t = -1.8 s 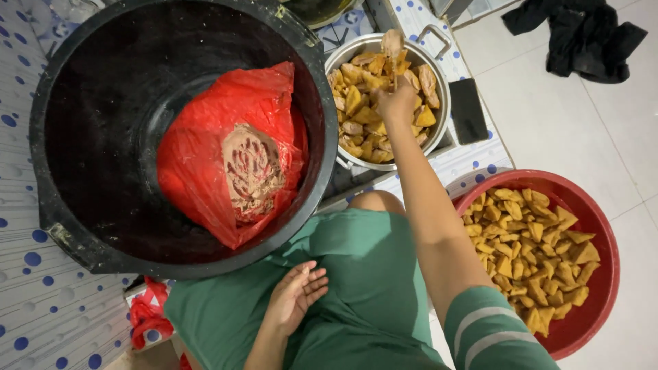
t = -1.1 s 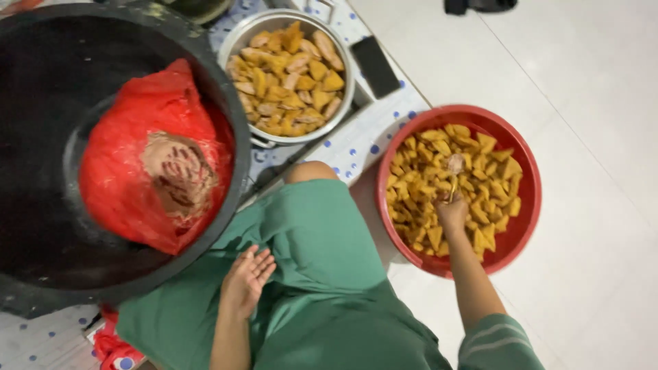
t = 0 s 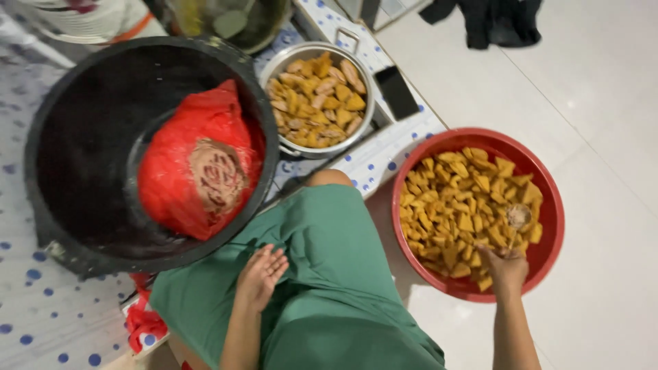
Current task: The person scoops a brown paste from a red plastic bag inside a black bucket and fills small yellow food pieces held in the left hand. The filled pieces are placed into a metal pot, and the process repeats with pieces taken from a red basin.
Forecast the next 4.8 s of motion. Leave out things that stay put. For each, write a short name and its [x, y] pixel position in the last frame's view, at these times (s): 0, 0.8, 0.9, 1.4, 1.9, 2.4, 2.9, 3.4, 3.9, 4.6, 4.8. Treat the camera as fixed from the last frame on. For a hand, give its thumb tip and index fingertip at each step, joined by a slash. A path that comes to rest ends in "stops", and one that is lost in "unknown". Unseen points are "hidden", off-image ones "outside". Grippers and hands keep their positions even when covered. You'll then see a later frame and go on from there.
gold metal spoon: [515, 231] [299, 231] [306, 230] [296, 239] [295, 239] [288, 245] [278, 247] [251, 228] [220, 173] [227, 184] [229, 187]
yellow fried tofu piece: hidden [286, 271] [277, 266] [273, 278] [279, 264] [277, 272] [273, 267] [249, 257] [240, 251] [233, 252] [234, 251]
left hand: [267, 255]/[272, 247] [276, 265]/[279, 258] [270, 265]/[272, 259] [266, 299]/[276, 301] [289, 283]/[270, 264] [274, 275]/[273, 266] [266, 267]/[266, 261] [250, 260]/[250, 256] [241, 258]/[238, 254] [233, 258]/[233, 254] [234, 258]/[232, 254]
right hand: [477, 245]/[489, 251] [284, 271]/[307, 264] [289, 262]/[309, 264] [292, 270]/[297, 270] [281, 268]/[286, 264] [282, 272]/[283, 271] [279, 268]/[279, 269] [251, 255]/[252, 247] [236, 169]/[232, 172] [241, 184]/[248, 184] [236, 187]/[243, 186]

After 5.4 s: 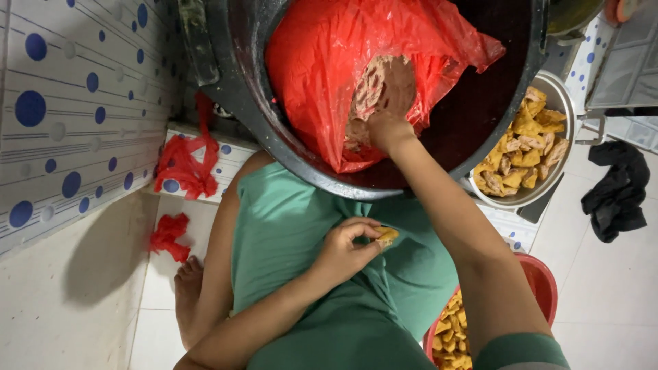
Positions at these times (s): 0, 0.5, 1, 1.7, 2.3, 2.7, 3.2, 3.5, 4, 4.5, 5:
gold metal spoon: [391, 130] [402, 132] [408, 259] [417, 291] [450, 301] [437, 324] [423, 332] [435, 333] [444, 343] [451, 343] [453, 336]
yellow fried tofu piece: [386, 235] [381, 231] [385, 245] [407, 290] [396, 260] [410, 292] [399, 281] [393, 274] [392, 285] [389, 282] [385, 282]
left hand: [382, 243]/[379, 235] [380, 234]/[376, 226] [378, 241]/[377, 238] [395, 285]/[400, 286] [382, 264]/[378, 263] [403, 307]/[403, 284] [393, 292]/[393, 272] [387, 279]/[391, 261] [390, 284]/[396, 268] [387, 283]/[393, 266] [384, 277]/[391, 267]
right hand: [378, 129]/[380, 131] [424, 145]/[415, 137] [419, 285]/[416, 270] [421, 315]/[430, 311] [445, 329]/[456, 320] [457, 354]/[442, 334] [448, 361]/[430, 339] [458, 364]/[442, 341] outside/[456, 355] outside/[462, 350] [473, 364]/[461, 347]

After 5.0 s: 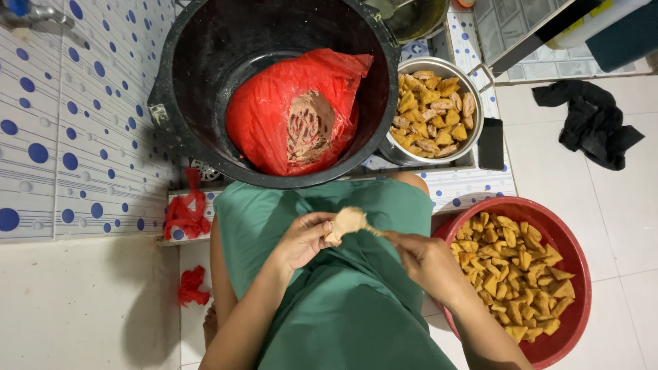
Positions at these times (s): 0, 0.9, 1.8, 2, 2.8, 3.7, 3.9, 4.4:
gold metal spoon: [370, 228] [366, 222] [429, 85] [415, 84] [510, 254] [490, 282] [505, 285] [482, 209]
yellow fried tofu piece: [335, 230] [356, 252] [412, 104] hidden hidden hidden hidden hidden
left hand: [331, 225]/[336, 217] [350, 245]/[355, 242] [332, 200]/[335, 200] [333, 199]/[336, 199] [327, 202]/[330, 199] [326, 206]/[328, 204] [326, 208]/[328, 206] [378, 221]/[384, 223]
right hand: [396, 245]/[380, 235] [366, 257]/[365, 234] [413, 105]/[417, 108] [409, 103]/[414, 107] [483, 262]/[494, 266] [475, 294]/[483, 300] [482, 295]/[488, 300] [442, 232]/[467, 235]

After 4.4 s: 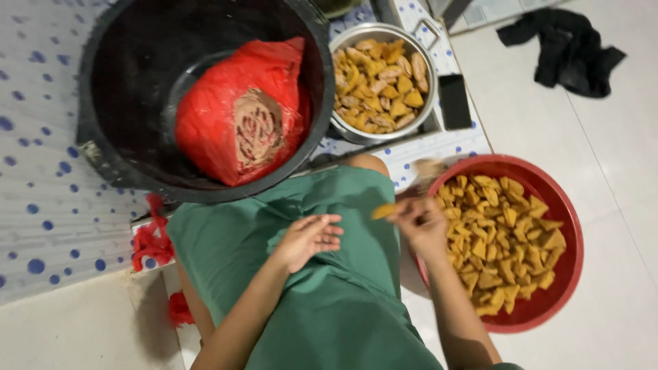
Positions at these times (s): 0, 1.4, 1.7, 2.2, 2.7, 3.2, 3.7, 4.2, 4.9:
gold metal spoon: [426, 185] [361, 193] [359, 191] [352, 190] [333, 180] [296, 164] [266, 151] [268, 109] [262, 113]
yellow fried tofu piece: [385, 212] [335, 227] [332, 228] [327, 224] [313, 225] [283, 207] [268, 196] [265, 193] [261, 193]
left hand: [325, 218]/[336, 217] [338, 242]/[333, 212] [323, 230]/[333, 215] [323, 226]/[328, 217] [308, 221]/[307, 219] [276, 206]/[277, 199] [266, 199]/[263, 189] [264, 201]/[261, 191] [257, 200]/[259, 188]
right hand: [389, 217]/[414, 216] [337, 235]/[362, 227] [340, 232]/[360, 225] [331, 227]/[350, 225] [323, 222]/[337, 212] [293, 203]/[304, 193] [275, 185]/[280, 171] [282, 113]/[274, 104] [288, 121]/[294, 120]

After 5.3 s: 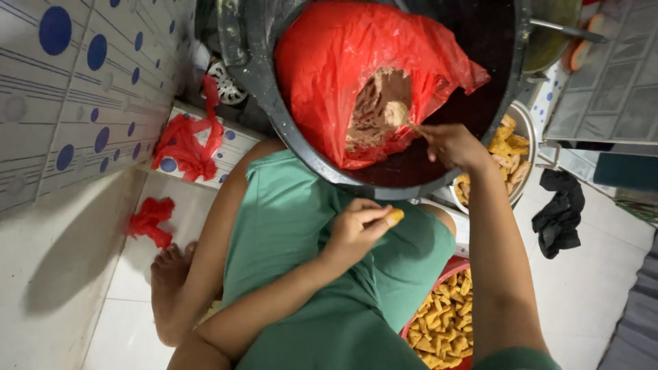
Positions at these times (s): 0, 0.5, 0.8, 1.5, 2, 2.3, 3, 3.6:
gold metal spoon: [410, 123] [409, 239] [407, 254] [410, 280] [430, 276] [432, 299] [441, 284] [435, 281]
yellow fried tofu piece: [394, 217] [383, 225] [390, 241] [401, 270] [401, 245] [405, 249] [392, 264] [395, 258]
left hand: [391, 220]/[389, 209] [384, 219]/[383, 211] [390, 235]/[388, 231] [393, 261]/[398, 261] [393, 242]/[395, 236] [401, 254]/[400, 233] [394, 269]/[394, 247] [392, 254]/[391, 248]
right hand: [429, 138]/[420, 128] [412, 266]/[413, 247] [404, 283]/[410, 266] [415, 304]/[419, 294] [427, 310]/[436, 288] [445, 325]/[431, 333] [445, 316]/[439, 299] [445, 313]/[440, 293]

